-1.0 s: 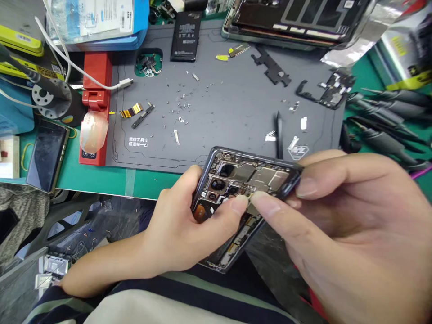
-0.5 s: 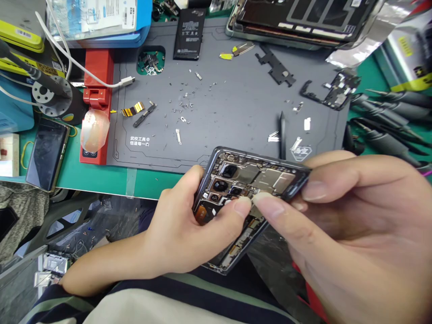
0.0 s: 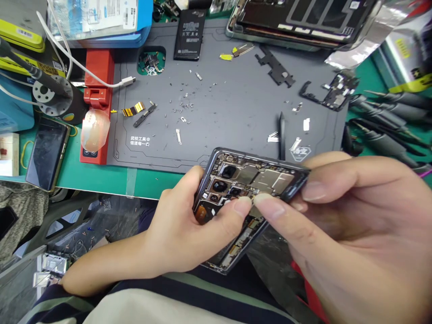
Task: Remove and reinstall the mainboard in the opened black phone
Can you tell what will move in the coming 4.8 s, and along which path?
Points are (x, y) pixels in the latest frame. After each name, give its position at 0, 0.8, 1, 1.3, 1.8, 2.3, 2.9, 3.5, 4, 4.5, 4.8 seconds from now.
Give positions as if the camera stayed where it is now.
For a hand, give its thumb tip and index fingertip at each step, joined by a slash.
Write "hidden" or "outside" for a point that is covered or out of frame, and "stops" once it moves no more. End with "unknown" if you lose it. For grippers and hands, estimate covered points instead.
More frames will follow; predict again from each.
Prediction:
opened black phone: (246, 195) (246, 196) (247, 196) (247, 196) (246, 198) (245, 198) (244, 197) (236, 190) stops
left hand: (249, 204)/(229, 197) (250, 204)/(229, 194) (252, 204)/(230, 196) (251, 205)/(229, 196) (249, 205)/(226, 200) (250, 207)/(219, 206) (249, 206)/(215, 203) (242, 196)/(218, 197) (248, 200)/(216, 199) stops
right hand: (251, 197)/(301, 200) (249, 199)/(302, 198) (248, 201)/(302, 201) (249, 202)/(306, 201) (246, 204)/(308, 214) (246, 204)/(307, 212) (245, 203)/(309, 213) (246, 200)/(293, 199) (245, 199)/(299, 200) (247, 199)/(300, 204) (244, 199)/(300, 206)

